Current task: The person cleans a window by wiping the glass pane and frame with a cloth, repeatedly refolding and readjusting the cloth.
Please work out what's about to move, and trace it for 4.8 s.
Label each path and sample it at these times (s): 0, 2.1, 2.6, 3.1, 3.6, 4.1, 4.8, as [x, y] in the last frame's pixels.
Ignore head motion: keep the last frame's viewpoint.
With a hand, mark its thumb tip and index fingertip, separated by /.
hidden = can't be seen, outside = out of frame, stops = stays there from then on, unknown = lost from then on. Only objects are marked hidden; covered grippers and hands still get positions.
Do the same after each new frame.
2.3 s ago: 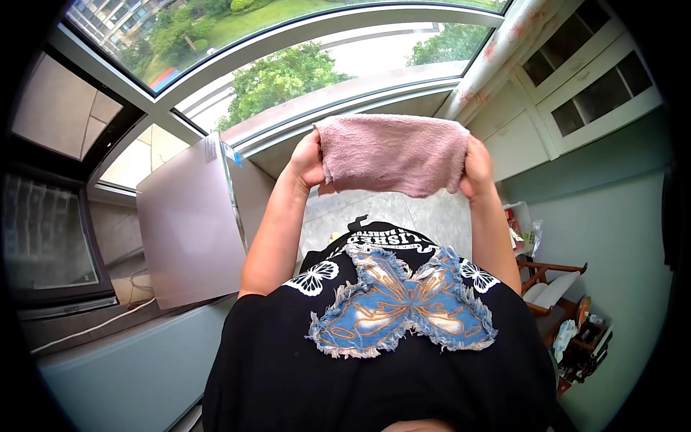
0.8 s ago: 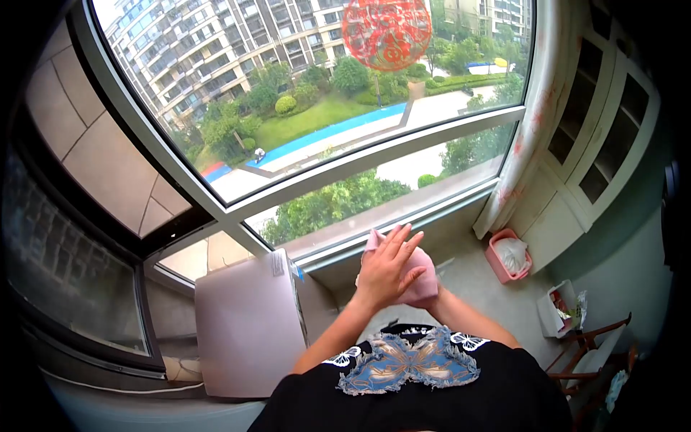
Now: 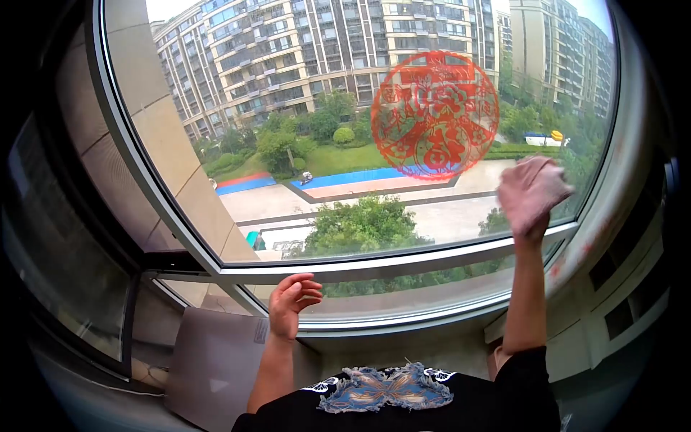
pink cloth: [534, 190] hidden hidden hidden [572, 79] [198, 21] outside

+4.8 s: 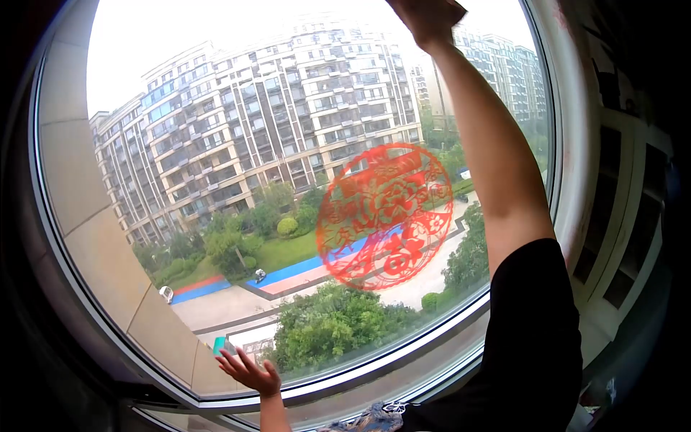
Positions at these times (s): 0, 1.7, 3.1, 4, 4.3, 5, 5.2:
pink cloth: [441, 11] [88, 102] [537, 169] [258, 145] [196, 340] [474, 144] [510, 114]
left hand: [264, 361]/[235, 347] [272, 362]/[251, 345] [262, 364]/[236, 353] [264, 365]/[246, 349] [266, 366]/[248, 351] [261, 366]/[239, 351] [262, 366]/[237, 352]
right hand: outside [64, 140]/[59, 117] [534, 169]/[539, 157] [210, 165]/[210, 111] [195, 354]/[181, 342] [420, 91]/[434, 57] [484, 101]/[495, 81]

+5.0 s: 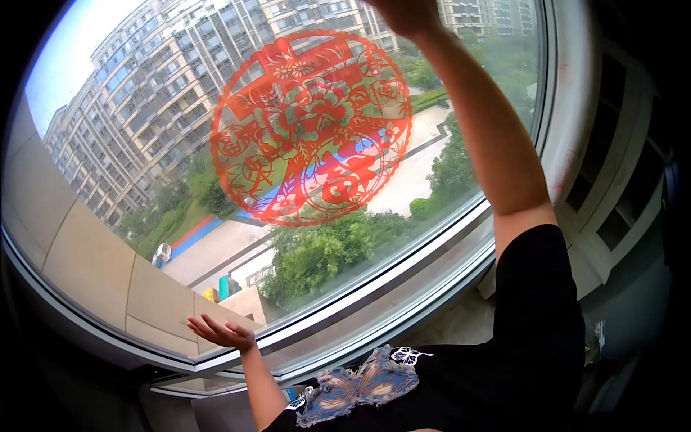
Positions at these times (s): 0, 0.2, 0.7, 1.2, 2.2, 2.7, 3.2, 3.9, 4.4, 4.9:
pink cloth: [428, 27] [484, 1] [481, 171] [240, 292] [349, 258] [515, 116] [515, 126] [421, 196] outside [490, 9]
left hand: [225, 323]/[200, 312] [226, 323]/[198, 314] [225, 322]/[200, 312] [232, 324]/[201, 312] [229, 322]/[202, 312] [234, 322]/[204, 312] [228, 323]/[198, 313] [219, 324]/[194, 316] [349, 270]/[348, 250] [424, 193]/[427, 171]
right hand: outside outside [475, 171]/[484, 160] [245, 307]/[226, 300] [349, 272]/[333, 267] [506, 120]/[515, 106] [510, 123]/[510, 114] [429, 201]/[418, 195] outside unknown

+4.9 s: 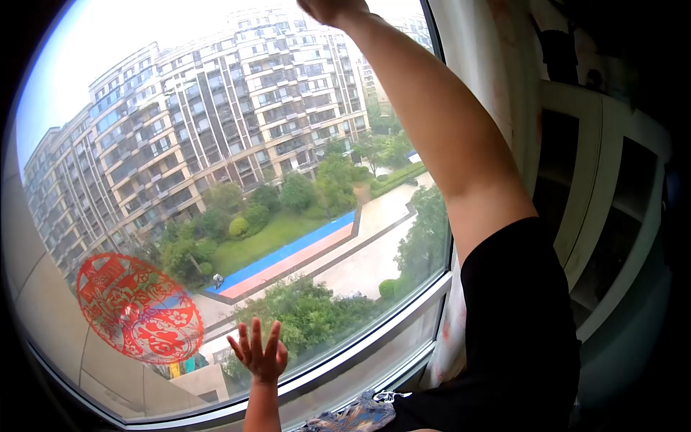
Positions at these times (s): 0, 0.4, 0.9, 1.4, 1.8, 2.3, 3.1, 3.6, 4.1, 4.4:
pink cloth: [287, 147] [379, 165] [438, 180] [281, 316] [424, 215] [321, 311] [438, 279] [373, 341] [277, 394] [249, 397]
left hand: [272, 342]/[274, 323] [274, 335]/[264, 315] [273, 332]/[269, 312] [249, 363]/[234, 344] [229, 364]/[219, 344] [223, 363]/[215, 345] [222, 367]/[212, 348] [222, 366]/[213, 348] [243, 358]/[235, 341] [219, 393]/[213, 379]
right hand: outside [388, 28]/[404, 5] [428, 188]/[441, 171] [267, 340]/[262, 321] [410, 225]/[426, 204] [307, 328]/[305, 306] [427, 288]/[435, 277] [382, 348]/[374, 335] [288, 401]/[275, 393] [260, 414]/[248, 407]

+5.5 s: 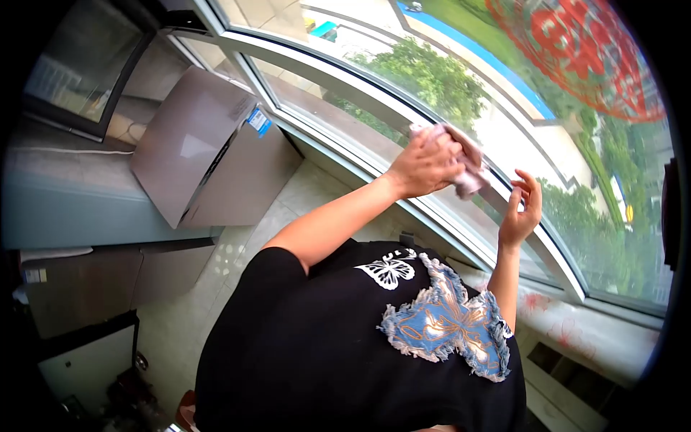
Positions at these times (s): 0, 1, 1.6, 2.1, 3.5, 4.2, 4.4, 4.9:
pink cloth: [453, 157] [261, 50] [268, 45] [379, 88] [403, 62] [501, 82] [505, 101] [644, 217]
left hand: [452, 178]/[464, 166] [265, 56]/[258, 38] [274, 45]/[262, 38] [379, 85]/[377, 75] [433, 81]/[407, 54] [515, 115]/[508, 65] [530, 141]/[529, 102] [634, 220]/[656, 226]
right hand: [518, 187]/[522, 171] [494, 167]/[489, 169] [494, 166]/[492, 171] [493, 166]/[491, 170] [486, 176]/[487, 176] [487, 184]/[491, 182] [481, 183]/[486, 179] [484, 190]/[488, 184]

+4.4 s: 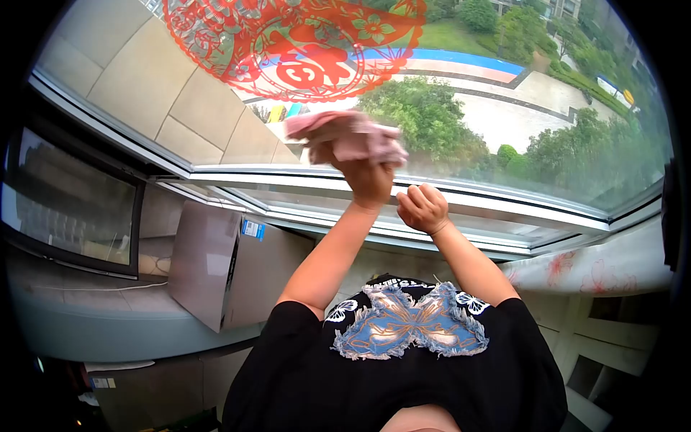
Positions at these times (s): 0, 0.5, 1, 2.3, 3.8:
pink cloth: [348, 137] [556, 103] [463, 175] [549, 152] [85, 101]
left hand: [395, 146]/[370, 117] [549, 118]/[578, 94] [454, 191]/[478, 184] [536, 164]/[560, 163] [84, 97]/[76, 97]
right hand: [405, 201]/[404, 196] [411, 205]/[407, 199] [430, 248]/[429, 247] [505, 261]/[500, 257] [564, 208]/[565, 209]

